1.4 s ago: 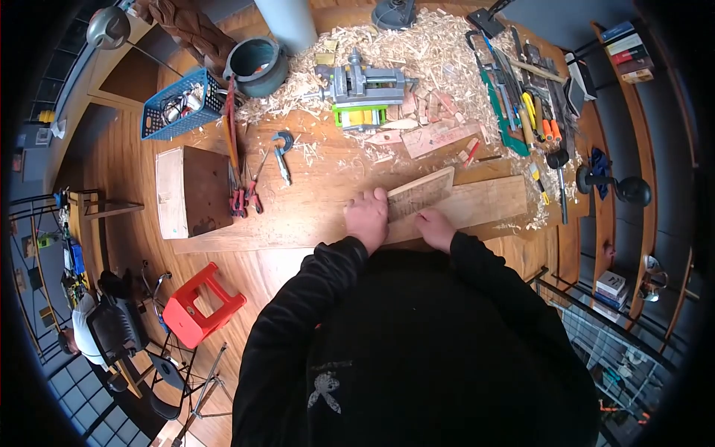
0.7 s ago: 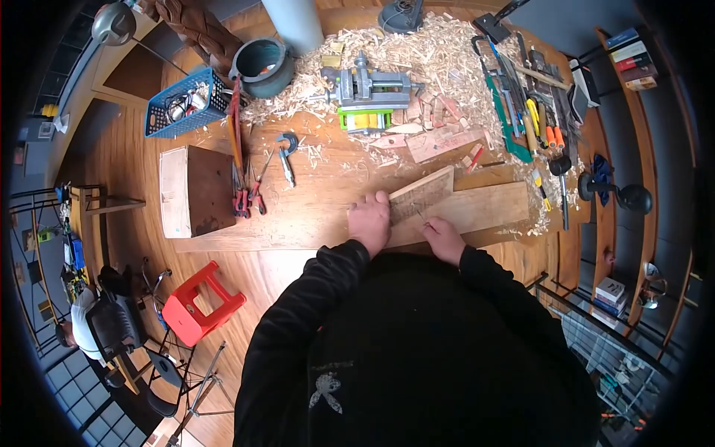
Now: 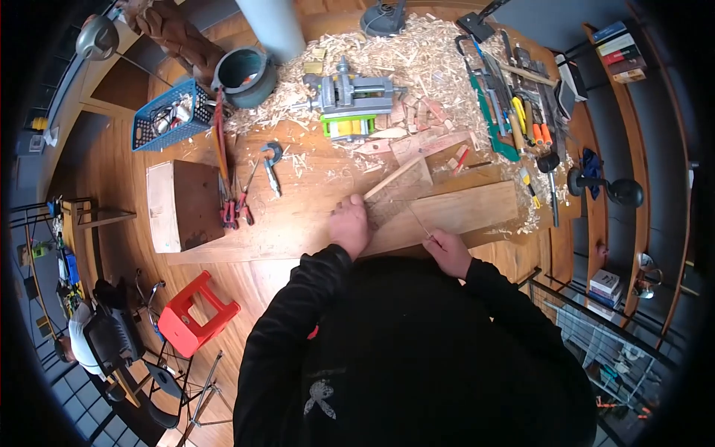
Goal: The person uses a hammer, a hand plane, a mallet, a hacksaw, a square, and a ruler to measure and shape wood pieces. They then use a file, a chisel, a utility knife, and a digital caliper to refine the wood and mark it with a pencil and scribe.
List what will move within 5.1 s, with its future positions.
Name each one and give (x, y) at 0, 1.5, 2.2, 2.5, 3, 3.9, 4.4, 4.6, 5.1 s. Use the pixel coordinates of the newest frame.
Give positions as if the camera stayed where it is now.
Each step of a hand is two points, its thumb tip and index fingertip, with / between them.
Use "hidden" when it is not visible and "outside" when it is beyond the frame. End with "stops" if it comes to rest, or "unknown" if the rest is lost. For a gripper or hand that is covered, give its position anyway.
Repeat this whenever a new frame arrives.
thin red-handled needle file: (425, 229) (511, 170) (526, 169) (522, 163) (520, 163) hidden hidden hidden hidden
flat red-handled file: (247, 190) (247, 190) (247, 190) (247, 190) (247, 190) (246, 188) (264, 198) (317, 190) (419, 207)
left hand: (364, 219)/(359, 207) (364, 214)/(360, 183) (364, 218)/(348, 194) (362, 227)/(342, 202) (338, 222)/(317, 205) (246, 209)/(238, 196) (267, 210)/(265, 207) (313, 214)/(312, 207) (401, 240)/(406, 229)
right hand: (425, 242)/(431, 246) (513, 177)/(513, 174) (531, 169)/(528, 171) (529, 160)/(528, 163) (527, 168)/(525, 172) (515, 202)/(513, 203) (502, 202)/(500, 204) (466, 195)/(463, 199) (409, 212)/(405, 224)

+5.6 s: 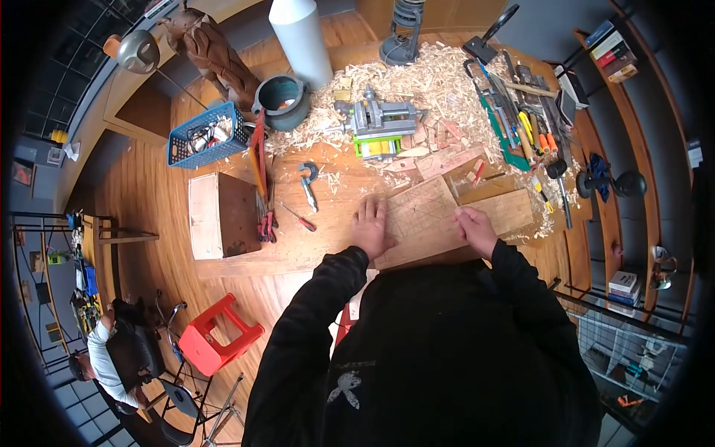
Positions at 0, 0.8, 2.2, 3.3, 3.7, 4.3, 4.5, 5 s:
flat red-handled file: (458, 208) (460, 213) (426, 220) (433, 226) stops
left hand: (393, 242)/(381, 199) (397, 246)/(384, 198) (398, 251)/(377, 203) (401, 238)/(398, 229) stops
right hand: (457, 211)/(455, 223) (458, 222)/(461, 226) (438, 229)/(437, 228) (439, 232)/(438, 232) (441, 234)/(439, 234) (435, 236)/(432, 235) (439, 240)/(435, 240) (439, 236)/(433, 234)

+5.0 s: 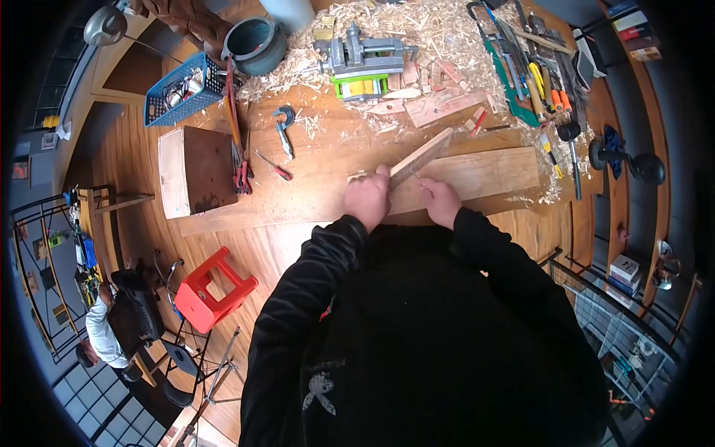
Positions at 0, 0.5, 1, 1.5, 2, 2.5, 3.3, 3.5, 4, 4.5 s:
short wooden board with pencil grid: (414, 164) (417, 164) (414, 165) (418, 163) (421, 165) (421, 165) (422, 165) (422, 161) (427, 163) (430, 166)
flat red-handled file: (421, 181) (421, 182) (422, 180) (422, 178) (425, 181) (428, 186) (430, 185) (427, 184) (433, 193) (433, 187)
left hand: (381, 189)/(380, 182) (382, 191)/(382, 184) (386, 190)/(381, 182) (383, 190)/(382, 183) (390, 193)/(387, 186) (393, 195)/(388, 188) (391, 196)/(389, 190) (392, 195)/(389, 189) (391, 198)/(390, 192) (392, 200)/(393, 194)
right hand: (426, 190)/(420, 187) (428, 192)/(422, 189) (430, 189)/(425, 189) (429, 189)/(427, 190) (431, 191)/(432, 194) (437, 198)/(438, 198) (436, 196)/(437, 197) (433, 196)/(436, 199) (437, 200)/(439, 203) (436, 192)/(438, 195)

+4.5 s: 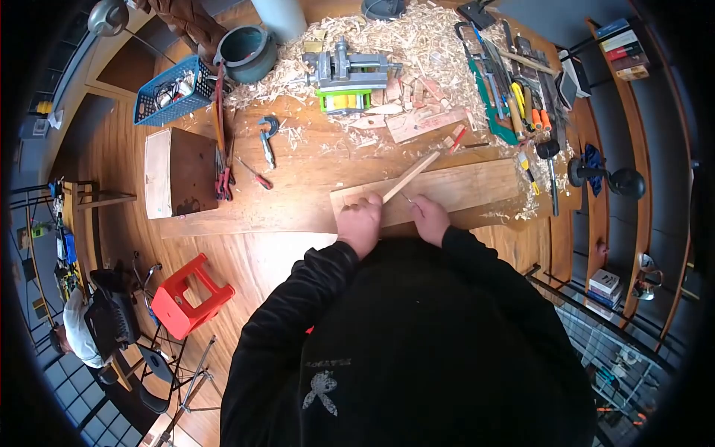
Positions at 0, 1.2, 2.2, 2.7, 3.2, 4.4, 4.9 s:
short wooden board with pencil grid: (407, 180) (383, 167) (381, 167) (372, 178) (363, 182) (362, 191) (365, 172)
flat red-handled file: (409, 201) (392, 189) (399, 192) (447, 174) (437, 157) (423, 149) (449, 155)
left hand: (368, 213)/(369, 206) (356, 195)/(346, 176) (355, 194)/(344, 179) (356, 191)/(341, 190) (338, 182)/(325, 197) (339, 181)/(323, 196) (339, 155)/(327, 171)
right hand: (412, 206)/(414, 209) (398, 201)/(399, 197) (404, 203)/(402, 198) (439, 186)/(438, 182) (425, 164)/(429, 159) (413, 149)/(412, 150) (434, 161)/(437, 163)

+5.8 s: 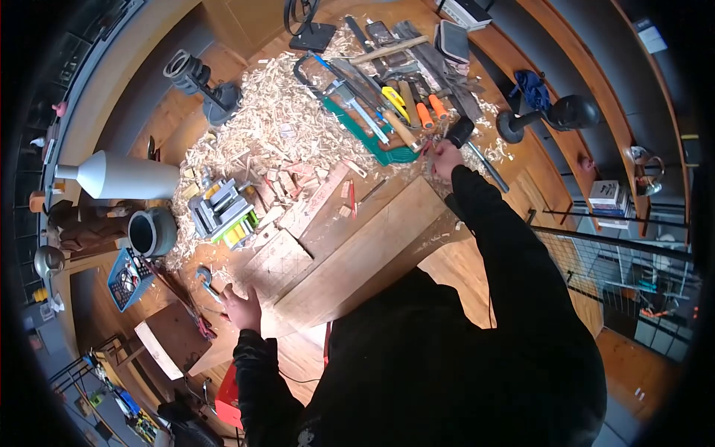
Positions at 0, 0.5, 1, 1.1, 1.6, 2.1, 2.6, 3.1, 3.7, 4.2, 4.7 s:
slim red-and-black-handled file: (219, 313) (218, 314) (218, 315) (220, 314) (239, 310) (307, 285) (304, 297) (298, 300) (294, 292) (291, 289) (296, 291)
left hand: (249, 287)/(229, 286) (250, 315)/(234, 317) (223, 318)/(222, 326) (224, 315)/(226, 324) (241, 317)/(245, 318) (272, 307)/(254, 290) (261, 302)/(236, 275) (263, 302)/(244, 290) (266, 304)/(249, 294) stops
right hand: (431, 156)/(437, 156) (430, 140)/(434, 144) (433, 173)/(436, 174) (424, 186)/(427, 186) (326, 270)/(326, 267) (305, 297)/(314, 301) (300, 306)/(307, 302) (293, 308)/(302, 307) (289, 301)/(299, 301) stops

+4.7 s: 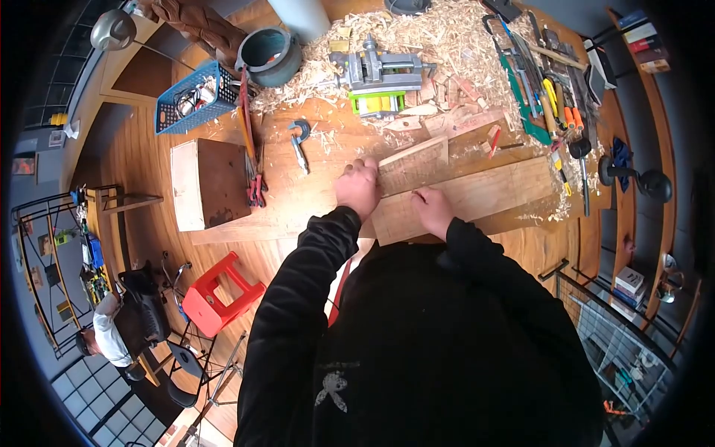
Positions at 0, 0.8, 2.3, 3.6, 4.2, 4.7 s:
slim red-and-black-handled file: (413, 191) (416, 198) (417, 196) (570, 166) (571, 143) (570, 147)
left hand: (375, 185)/(369, 172) (377, 187)/(370, 172) (381, 191)/(375, 175) (384, 191)/(374, 175) (384, 193)/(372, 176) (387, 191)/(382, 180)
right hand: (412, 195)/(413, 200) (413, 198)/(416, 205) (415, 200)/(418, 205) (557, 172)/(552, 176) (559, 146)/(556, 154) (477, 183)/(473, 159)

